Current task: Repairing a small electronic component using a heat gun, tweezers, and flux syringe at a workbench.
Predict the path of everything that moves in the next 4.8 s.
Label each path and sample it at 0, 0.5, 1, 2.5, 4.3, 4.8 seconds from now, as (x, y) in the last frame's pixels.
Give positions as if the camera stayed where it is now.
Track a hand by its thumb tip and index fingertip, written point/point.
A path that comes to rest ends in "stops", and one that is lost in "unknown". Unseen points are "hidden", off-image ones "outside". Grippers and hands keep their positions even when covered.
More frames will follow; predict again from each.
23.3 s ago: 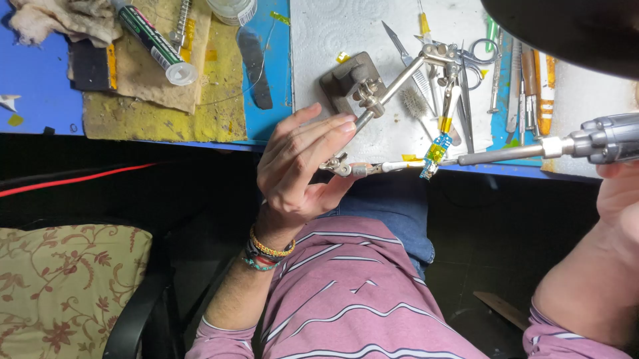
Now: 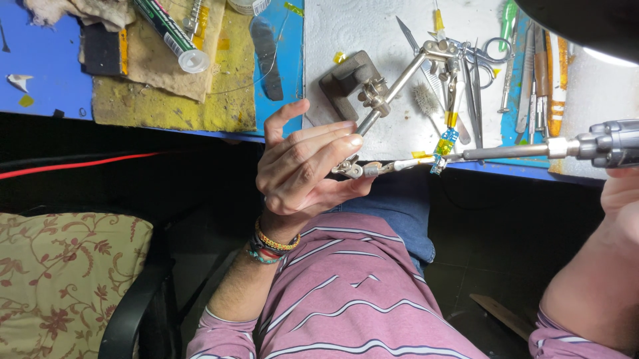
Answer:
metal helping-hands stand with clamped circuit board: (381, 100) (383, 101) (377, 106) (378, 104) (367, 99) (367, 99)
thin syringe with yellow tip: (440, 30) (440, 30) (440, 30) (440, 30) (606, 203) (530, 229)
small clear plastic jar: (249, 5) (249, 5) (249, 5) (249, 5) outside (289, 159)
left hand: (377, 179)/(355, 144) (378, 178)/(357, 144) (378, 180)/(356, 150) (340, 158)/(331, 133) outside (288, 144)/(277, 90)

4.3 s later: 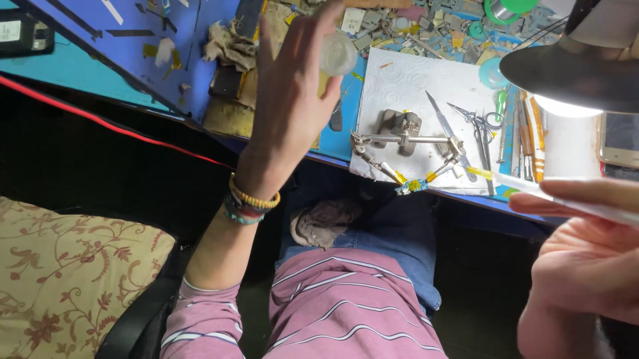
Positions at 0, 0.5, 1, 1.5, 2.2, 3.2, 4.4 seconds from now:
thin syringe with yellow tip: (554, 197) (506, 174) (498, 167) (493, 164) (493, 162) (498, 205) (486, 199)
small clear plastic jar: (335, 54) (395, 131) (404, 127) (407, 126) (405, 125) (341, 88) hidden
left hand: (337, 70)/(337, 3) (397, 124)/(411, 95) (388, 118)/(411, 92) (378, 117)/(411, 92) (379, 119)/(407, 92) unknown
right hand: outside/(546, 190) (510, 179)/(555, 181) (488, 158)/(533, 166) (468, 140)/(514, 148) (484, 143)/(550, 161) (524, 210)/(538, 206) (515, 199)/(518, 196)

